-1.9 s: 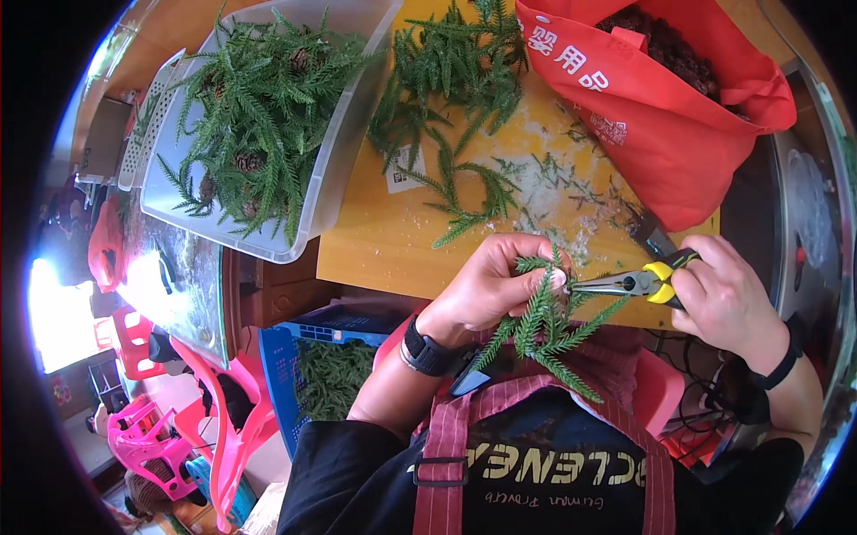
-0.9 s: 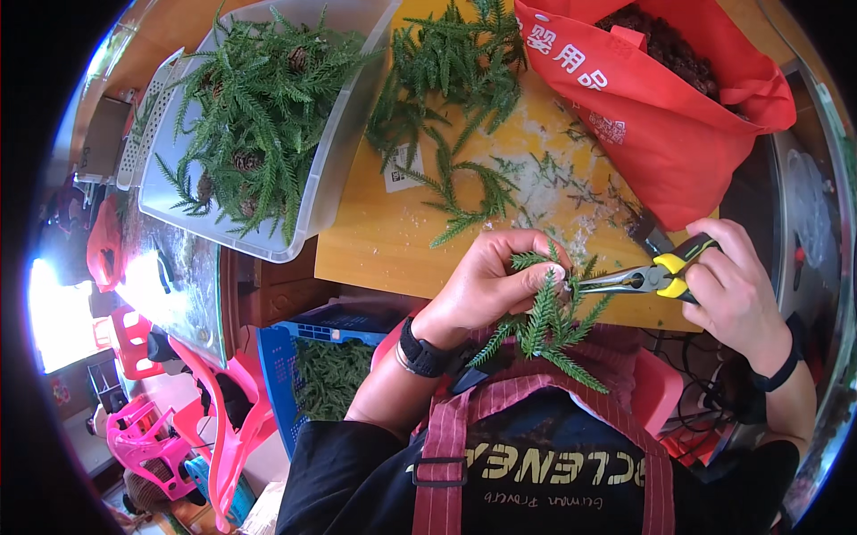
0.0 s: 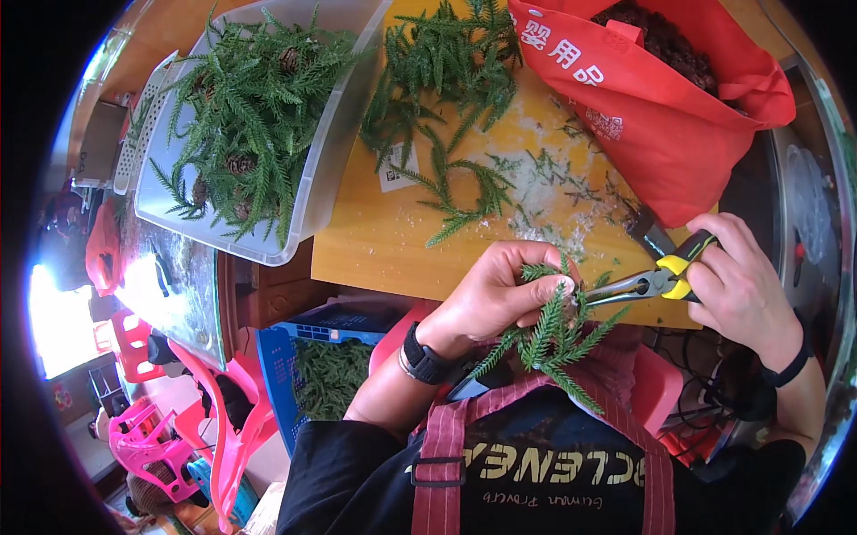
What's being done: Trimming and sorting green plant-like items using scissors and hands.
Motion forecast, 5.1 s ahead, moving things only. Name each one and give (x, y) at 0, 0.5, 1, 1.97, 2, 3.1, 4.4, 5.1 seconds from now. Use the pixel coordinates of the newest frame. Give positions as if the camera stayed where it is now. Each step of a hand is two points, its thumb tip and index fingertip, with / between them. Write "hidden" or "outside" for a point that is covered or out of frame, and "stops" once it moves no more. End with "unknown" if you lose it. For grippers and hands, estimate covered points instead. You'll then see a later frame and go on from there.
yellow and black needle-nose pliers: (664, 278) (661, 268) (599, 274) (600, 266) (607, 265) (666, 287) (666, 289) (671, 303)
green sprig bundle with pine cone: (557, 325) (569, 251) (582, 255) (573, 279) (572, 285) (570, 312) (582, 307) (573, 338)
left hand: (565, 283)/(565, 285) (563, 262)/(560, 235) (562, 266)/(554, 252) (568, 258)/(569, 247) (568, 258)/(570, 248) (576, 275)/(573, 272) (588, 275)/(576, 282) (604, 309)/(585, 313)
right hand: (702, 294)/(710, 277) (660, 322)/(676, 298) (603, 320)/(619, 295) (625, 325)/(637, 291) (635, 323)/(646, 291) (703, 297)/(708, 287) (706, 315)/(712, 299) (709, 307)/(718, 303)

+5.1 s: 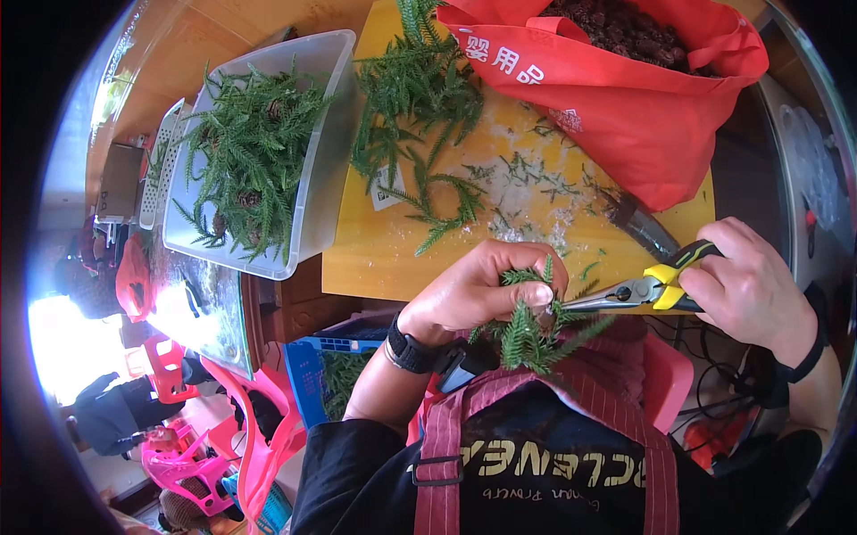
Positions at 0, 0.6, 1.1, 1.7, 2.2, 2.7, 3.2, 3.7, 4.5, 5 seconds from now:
yellow and black needle-nose pliers: (651, 288) (655, 276) (638, 277) (617, 292) (610, 297) (608, 301) (598, 303) (574, 278) (578, 196) (556, 184)
green sprig bundle with pine cone: (536, 328) (535, 321) (538, 332) (544, 343) (544, 341) (550, 336) (544, 341) (526, 319) (495, 282) (510, 274)
left hand: (559, 297)/(551, 303) (552, 284)/(547, 292) (553, 293)/(553, 297) (565, 302)/(560, 303) (562, 301)/(557, 301) (564, 302)/(557, 296) (557, 299)/(556, 301) (533, 274)/(538, 279) (480, 264)/(483, 252) (499, 268)/(502, 252)
right hand: (694, 287)/(702, 282) (687, 290)/(690, 272) (669, 279)/(667, 259) (649, 286)/(654, 275) (645, 297)/(652, 288) (644, 302)/(649, 289) (633, 301)/(635, 287) (616, 283)/(622, 273) (584, 235)/(590, 210) (538, 250)/(542, 230)

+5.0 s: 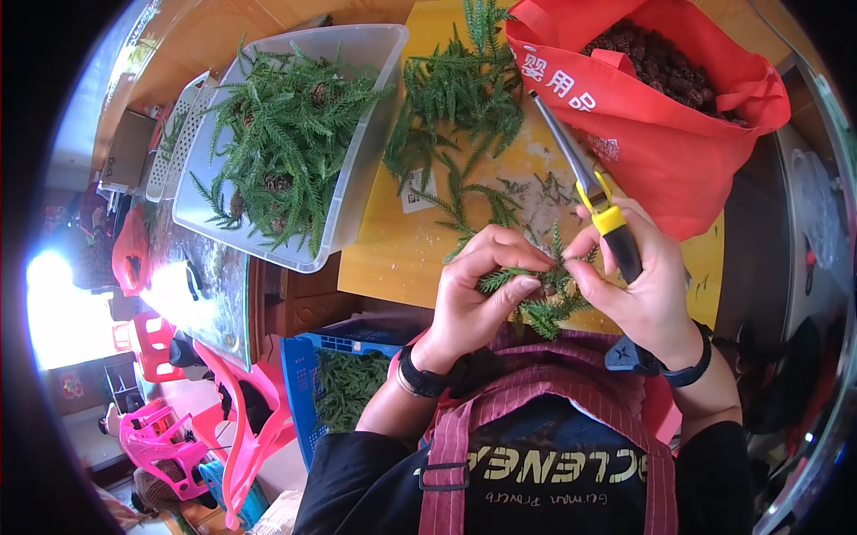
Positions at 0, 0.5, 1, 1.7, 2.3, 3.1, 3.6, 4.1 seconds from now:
yellow and black needle-nose pliers: (601, 209) (583, 210) (584, 235) (644, 295) (639, 295) (594, 194) (594, 169) (663, 182)
green sprig bundle with pine cone: (549, 289) (551, 305) (551, 318) (532, 325) (529, 328) (555, 289) (555, 280) (185, 198)
left hand: (537, 283)/(541, 267) (540, 288)/(547, 276) (548, 293)/(555, 285) (530, 296)/(537, 281) (532, 298)/(529, 276) (565, 288)/(547, 248) (562, 285)/(548, 244) (182, 195)/(167, 182)
right hand: (577, 269)/(585, 250) (575, 284)/(605, 271) (587, 308)/(609, 281) (659, 339)/(671, 301) (655, 338)/(665, 301) (582, 281)/(591, 233) (577, 248)/(615, 239) (645, 242)/(661, 239)

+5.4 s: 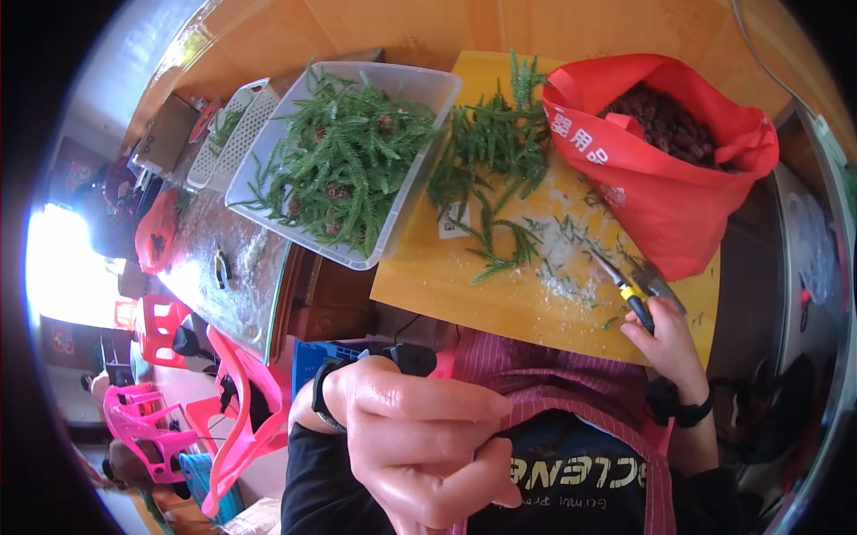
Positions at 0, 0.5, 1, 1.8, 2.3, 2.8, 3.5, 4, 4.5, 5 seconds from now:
yellow and black needle-nose pliers: (625, 289) (661, 310) (636, 313) stops
small brown pine cone: hidden hidden hidden hidden hidden hidden hidden (613, 246) (593, 247) (589, 241)
short thin wire: hidden hidden hidden hidden hidden (614, 256) hidden hidden (606, 241) (603, 239)
left hand: (536, 492)/outside (556, 510)/outside (559, 498)/outside (524, 299)/(532, 276) (545, 293)/(553, 246) (606, 270)/(619, 267) (567, 270)/(579, 228) (604, 263)/(610, 206) (584, 255)/(591, 209) (585, 255)/(588, 208)
right hand: (630, 329)/(642, 321) (661, 348)/(670, 340) (642, 355)/(654, 337) (637, 259)/(644, 254) (619, 237)/(627, 234) (623, 226)/(618, 217) (678, 144)/(677, 132) (624, 268)/(619, 235) (637, 251)/(606, 225) (629, 260)/(611, 223)

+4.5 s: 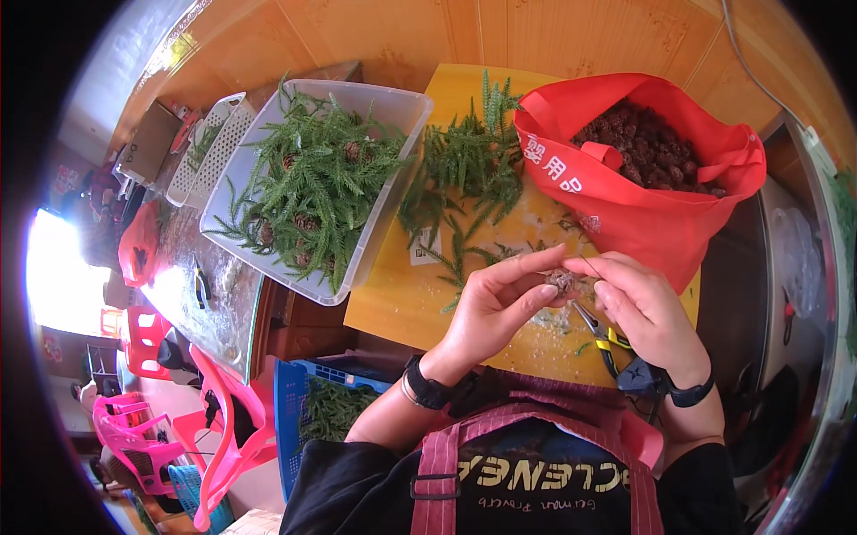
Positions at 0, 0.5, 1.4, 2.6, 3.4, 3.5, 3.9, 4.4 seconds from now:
small brown pine cone: (560, 284) (554, 278) (558, 290) (558, 299) (555, 307) (555, 309) (557, 309) (556, 320)
short thin wire: (573, 277) (569, 276) (545, 297) (542, 293) (573, 310) stops
left hand: (550, 292)/(559, 243) (551, 292)/(555, 243) (559, 314)/(562, 272) (559, 322)/(563, 273) (566, 335)/(556, 287) (567, 337)/(557, 287) (548, 304)/(552, 290) (539, 313)/(550, 298)
right hand: (605, 288)/(573, 261) (596, 297)/(577, 261) (577, 304)/(588, 268) (583, 311)/(588, 307) (582, 313)/(589, 308) (582, 314)/(589, 309) (576, 315)/(592, 311) (576, 317)/(591, 306)

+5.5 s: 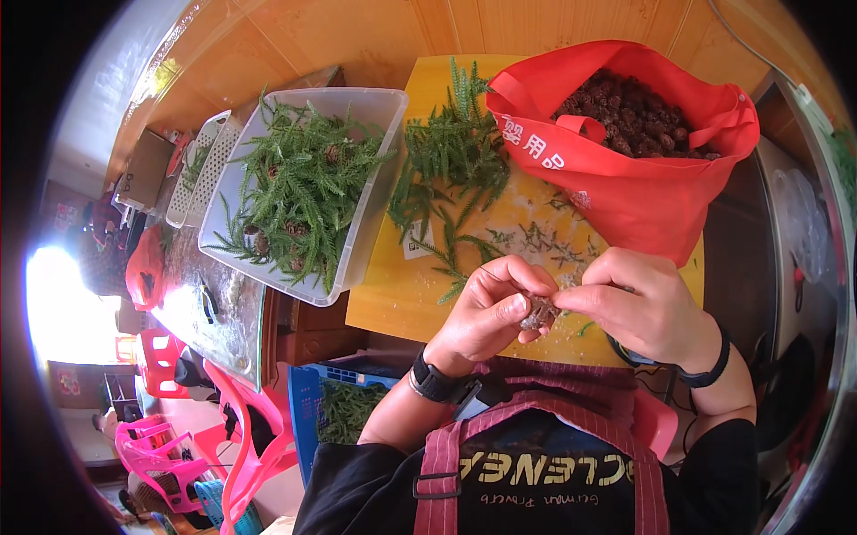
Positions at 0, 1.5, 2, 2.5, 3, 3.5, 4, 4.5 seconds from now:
small brown pine cone: (538, 312) (537, 323) (543, 331) (553, 298) (555, 294) (556, 305) stops
short thin wire: (554, 301) (557, 316) (560, 300) (563, 284) (573, 285) (573, 288) (592, 283) (569, 298)
left hand: (521, 299)/(537, 288) (521, 314)/(540, 308) (546, 321)/(551, 314) (553, 307)/(554, 285) (550, 301)/(552, 281) (549, 313)/(558, 292) (552, 312)/(557, 288) (555, 321)/(563, 294)
right hand: (586, 308)/(563, 300) (579, 320)/(572, 316) (581, 316)/(525, 303) (595, 298)/(574, 273) (583, 297)/(590, 285) (584, 308)/(591, 292) (573, 306)/(573, 271) (567, 318)/(585, 305)

